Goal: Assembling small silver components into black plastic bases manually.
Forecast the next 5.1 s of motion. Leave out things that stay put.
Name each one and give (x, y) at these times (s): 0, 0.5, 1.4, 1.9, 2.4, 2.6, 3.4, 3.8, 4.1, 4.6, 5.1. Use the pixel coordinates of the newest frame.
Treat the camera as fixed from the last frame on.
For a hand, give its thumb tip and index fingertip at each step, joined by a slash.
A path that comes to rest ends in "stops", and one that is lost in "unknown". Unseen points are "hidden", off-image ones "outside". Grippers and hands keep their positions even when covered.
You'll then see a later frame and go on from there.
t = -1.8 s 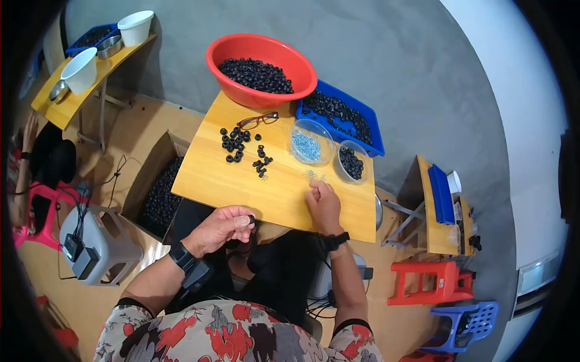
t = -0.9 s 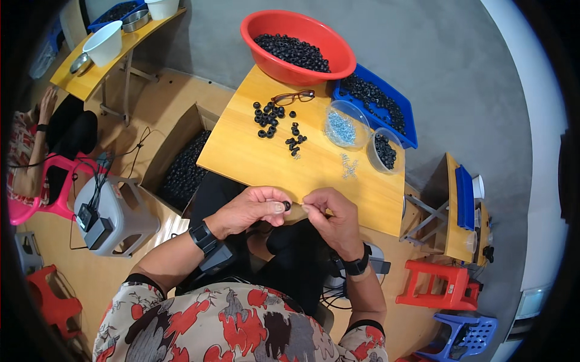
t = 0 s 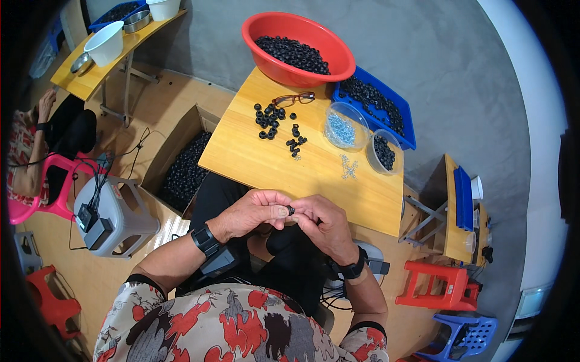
black round plastic base: (290, 210) (287, 206) (285, 199) (281, 196) (280, 196) (282, 196) (286, 197) (287, 198) (288, 199) (290, 198) (284, 195)
small black plastic plunger: hidden hidden (297, 149) (298, 185) (296, 193) (295, 197) (301, 193) (293, 196) (291, 197) hidden hidden
left hand: (286, 210)/(294, 208) (281, 205)/(289, 205) (278, 198)/(288, 197) (275, 194)/(286, 193) (274, 196)/(284, 193) (276, 194)/(286, 191) (279, 195)/(289, 193) (282, 196)/(291, 196) (283, 199)/(291, 197) (283, 196)/(291, 195) (280, 189)/(289, 195)
right hand: (297, 218)/(295, 207) (311, 178)/(312, 168) (304, 153)/(302, 147) (304, 189)/(304, 180) (304, 198)/(305, 190) (298, 202)/(301, 195) (306, 197)/(302, 189) (297, 201)/(294, 193) (296, 200)/(293, 193) (296, 199)/(294, 191) (289, 197)/(288, 185)

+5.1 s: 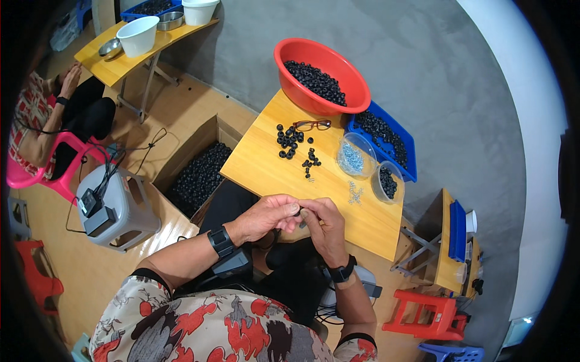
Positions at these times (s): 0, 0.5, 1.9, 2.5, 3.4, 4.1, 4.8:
left hand: (295, 206)/(302, 211) (291, 199)/(299, 207) (296, 212)/(302, 223) (296, 221)/(303, 217) (292, 201)/(299, 211) (294, 203)/(300, 214) (296, 217)/(302, 225)
right hand: (303, 213)/(304, 202) (290, 214)/(301, 200) (307, 221)/(306, 210) (307, 220)/(308, 212) (296, 217)/(311, 204) (292, 219)/(308, 209) (297, 228)/(311, 219)

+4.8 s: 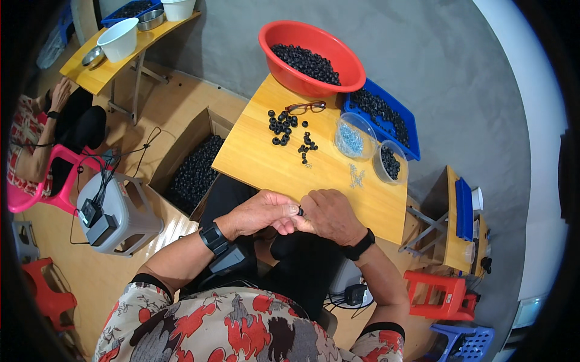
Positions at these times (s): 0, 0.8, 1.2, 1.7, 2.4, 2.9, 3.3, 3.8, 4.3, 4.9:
left hand: (295, 207)/(302, 215) (300, 215)/(297, 227) (299, 211)/(293, 225) (294, 211)/(296, 221) (296, 210)/(297, 225) (295, 211)/(295, 224) (300, 214)/(303, 227) (292, 203)/(294, 220) (288, 194)/(293, 210) (292, 201)/(297, 211)
right hand: (296, 219)/(311, 209) (292, 226)/(307, 219) (288, 228)/(312, 215) (294, 222)/(310, 213) (292, 222)/(311, 219) (292, 222)/(310, 220) (295, 222)/(312, 217) (288, 214)/(304, 209) (287, 210)/(307, 207) (293, 211)/(310, 205)

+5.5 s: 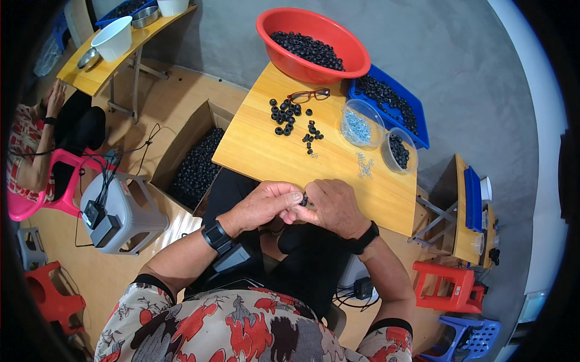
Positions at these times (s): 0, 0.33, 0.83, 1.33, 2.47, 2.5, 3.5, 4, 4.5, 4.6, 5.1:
black round plastic base: (304, 200) (304, 201) (305, 200) (311, 204) (330, 182) (339, 177) hidden hidden hidden hidden hidden
bunch of black plastic bases: (285, 115) (285, 115) (285, 115) (285, 115) (285, 115) (285, 115) (285, 115) (283, 116) (288, 121) (290, 123) (287, 128)
left hand: (298, 195)/(304, 204) (301, 193)/(305, 203) (300, 191)/(304, 203) (304, 199)/(308, 214) (295, 194)/(301, 206) (294, 194)/(300, 205) (303, 207)/(303, 213) (307, 213)/(304, 218) (307, 216)/(305, 213) stops
right hand: (299, 207)/(316, 197) (299, 209)/(313, 195) (294, 211)/(316, 193) (303, 213)/(324, 203) (325, 188)/(334, 180) (332, 183)/(341, 176) (316, 154)/(316, 140) (300, 124)/(286, 108) (309, 114)/(295, 101) (307, 115)/(291, 103) (294, 112)/(282, 100)

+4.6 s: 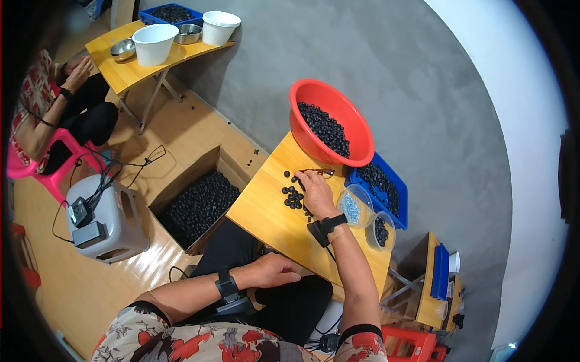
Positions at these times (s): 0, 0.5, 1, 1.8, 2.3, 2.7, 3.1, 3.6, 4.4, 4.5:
bunch of black plastic bases: (295, 194) (292, 199) (293, 205) (304, 207) stops
left hand: (297, 278)/(294, 274) (298, 279)/(295, 277) (297, 281)/(294, 277) (291, 258)/(294, 263) (288, 261)/(293, 252) (285, 262)/(290, 253) (287, 263)/(292, 254) (288, 260)/(293, 252) stops
right hand: (309, 189)/(299, 175) (301, 185)/(293, 171) (296, 202)/(292, 196) (293, 264)/(298, 256) (312, 258)/(318, 250) (342, 251)/(347, 245) (308, 234)/(313, 227) (322, 236)/(320, 230) (309, 234)/(310, 232) (309, 234)/(311, 232)

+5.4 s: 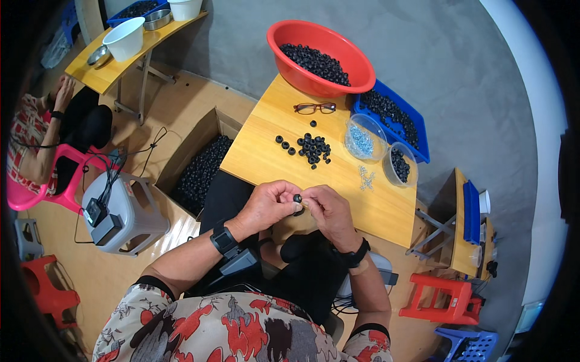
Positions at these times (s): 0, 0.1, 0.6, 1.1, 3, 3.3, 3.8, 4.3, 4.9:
small black plastic plunger: (328, 161) (328, 161) (328, 161) (328, 161) (325, 160) (322, 171) (312, 198) (310, 200) (316, 200)
small silver spring: (302, 199) (302, 200) (315, 194) (301, 197) hidden hidden hidden hidden hidden
left hand: (299, 206)/(301, 197) (300, 207)/(301, 198) (295, 191)/(304, 194) (290, 192)/(304, 194) (297, 200)/(303, 200) (297, 197)/(305, 196) (301, 203)/(308, 200) stops
right hand: (307, 200)/(306, 195) (306, 200)/(305, 196) (321, 198)/(322, 193) (306, 203)/(307, 196) (328, 166)/(329, 160) (330, 171)/(331, 166) (317, 201)/(314, 193) stops

